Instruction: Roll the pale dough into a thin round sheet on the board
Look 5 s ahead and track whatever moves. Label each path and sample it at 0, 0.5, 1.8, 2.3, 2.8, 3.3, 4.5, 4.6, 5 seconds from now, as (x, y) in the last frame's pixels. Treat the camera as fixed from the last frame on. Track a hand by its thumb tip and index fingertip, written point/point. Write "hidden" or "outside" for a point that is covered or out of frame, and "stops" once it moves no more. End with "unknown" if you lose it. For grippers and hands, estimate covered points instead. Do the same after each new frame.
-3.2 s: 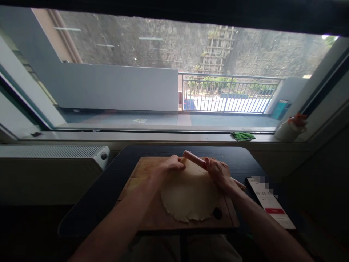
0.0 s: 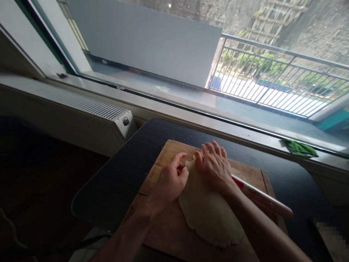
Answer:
wooden rolling pin: (239, 183) (247, 182) (241, 197) (245, 200) (247, 198) (245, 194) (240, 176) (244, 181) (241, 175)
left hand: (187, 168)/(187, 155) (202, 161)/(201, 163) (230, 171)/(221, 156) (228, 176)/(227, 160) (232, 183)/(233, 162) (231, 181)/(232, 160) (231, 148)/(225, 138) (231, 154)/(228, 143) (229, 152)/(225, 143)
right hand: (201, 149)/(204, 143) (228, 164)/(228, 170) (252, 203)/(246, 193) (263, 207)/(256, 193) (264, 202)/(257, 191) (266, 194)/(260, 185) (263, 167)/(256, 165) (263, 172)/(257, 168) (262, 166)/(256, 163)

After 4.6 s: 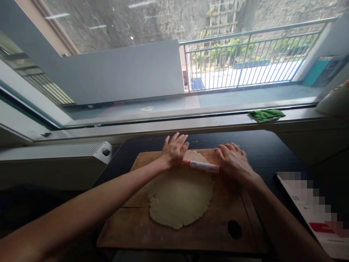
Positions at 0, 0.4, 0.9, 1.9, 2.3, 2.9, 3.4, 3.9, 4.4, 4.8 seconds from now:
wooden rolling pin: (206, 167) (204, 161) (202, 160) (201, 162) (203, 168) (198, 158) (181, 160) (177, 160) (177, 155) (170, 162)
left hand: (187, 147)/(186, 138) (187, 145)/(186, 138) (187, 147)/(184, 139) (186, 156)/(186, 144) (184, 164)/(185, 151) (180, 148)/(177, 154) (168, 145)/(167, 141) (168, 154)/(169, 145) (167, 146)/(167, 139) (160, 156)/(161, 149)
right hand: (217, 152)/(217, 150) (215, 147)/(217, 145) (213, 145)/(216, 143) (209, 156)/(210, 152) (211, 166)/(209, 160) (209, 152)/(215, 159) (192, 144)/(194, 144) (184, 148)/(187, 142) (185, 145)/(189, 138) (180, 158)/(189, 148)

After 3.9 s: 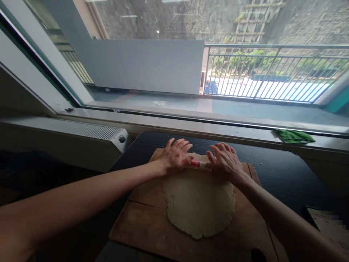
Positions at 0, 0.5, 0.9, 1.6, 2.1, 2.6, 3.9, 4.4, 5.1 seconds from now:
wooden rolling pin: (199, 164) (198, 159) (192, 165) (186, 199) (187, 225) (189, 173) (188, 197) (188, 187) (187, 183)
left hand: (192, 157)/(192, 147) (190, 148)/(189, 141) (183, 157)/(183, 149) (165, 200)/(172, 189) (163, 223)/(170, 210) (185, 159)/(183, 153) (187, 192)/(192, 174) (185, 183)/(189, 168) (185, 180)/(189, 164)
right hand: (209, 154)/(211, 148) (209, 151)/(212, 145) (205, 165)/(212, 155) (210, 210)/(208, 197) (219, 239)/(214, 229) (209, 169)/(209, 165) (203, 195)/(204, 177) (201, 186)/(203, 171) (200, 181)/(200, 170)

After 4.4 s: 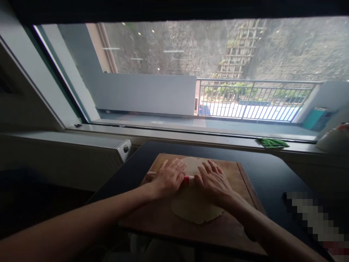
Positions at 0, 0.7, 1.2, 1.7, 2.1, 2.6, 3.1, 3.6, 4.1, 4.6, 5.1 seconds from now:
wooden rolling pin: (187, 178) (187, 175) (187, 170) (186, 167) (188, 164) (190, 162) (189, 165) (183, 177) (223, 173) (227, 187) (225, 194)
left hand: (184, 174)/(188, 164) (185, 171)/(188, 161) (185, 173)/(189, 157) (183, 170)/(187, 155) (184, 156)/(186, 153) (183, 153)/(182, 148) (182, 149)/(178, 147) (169, 168)/(165, 174) (213, 155)/(207, 150) (208, 179)/(205, 170) (205, 183)/(201, 172)
right hand: (198, 174)/(199, 166) (197, 170)/(197, 166) (198, 161)/(199, 156) (196, 159)/(197, 156) (198, 148)/(198, 153) (200, 149)/(202, 149) (201, 153)/(203, 154) (207, 183)/(203, 181) (236, 164)/(234, 163) (226, 181)/(227, 174) (223, 199)/(224, 179)

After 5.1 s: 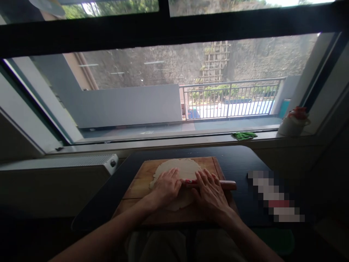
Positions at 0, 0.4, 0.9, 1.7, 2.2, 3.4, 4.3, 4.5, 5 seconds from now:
wooden rolling pin: (198, 184) (198, 174) (199, 184) (199, 184) (198, 178) (199, 179) (196, 167) (197, 173) (196, 184)
left hand: (182, 179)/(181, 171) (185, 159)/(182, 155) (184, 179)/(183, 170) (184, 178)/(183, 168) (183, 170)/(182, 163) (184, 169)/(183, 164) (180, 150)/(178, 151) (181, 159)/(180, 157) (187, 189)/(183, 171)
right hand: (195, 188)/(197, 173) (192, 163)/(195, 159) (191, 181)/(194, 175) (189, 181)/(195, 170) (190, 170)/(193, 164) (193, 170)/(195, 165) (189, 150)/(192, 148) (191, 160)/(194, 159) (197, 182)/(198, 171)

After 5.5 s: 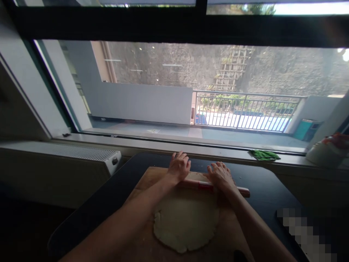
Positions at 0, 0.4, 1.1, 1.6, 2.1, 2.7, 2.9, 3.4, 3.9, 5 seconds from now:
wooden rolling pin: (211, 187) (216, 215) (212, 185) (211, 179) (210, 178) (209, 177) (211, 194) (210, 200) (206, 214) (210, 208)
left hand: (191, 163)/(191, 162) (194, 227)/(199, 203) (198, 179)/(196, 168) (198, 170)/(195, 165) (197, 171)/(195, 163) (197, 166)/(195, 161) (191, 189)/(194, 174) (186, 201)/(191, 185) (193, 193)/(194, 181) (196, 180)/(195, 171)
right hand: (209, 168)/(211, 169) (221, 215)/(215, 198) (215, 182)/(213, 175) (211, 176)/(210, 168) (210, 177)/(212, 169) (212, 175)/(213, 170) (214, 208)/(211, 184) (222, 214)/(217, 193) (220, 239)/(215, 206) (216, 222)/(218, 204)

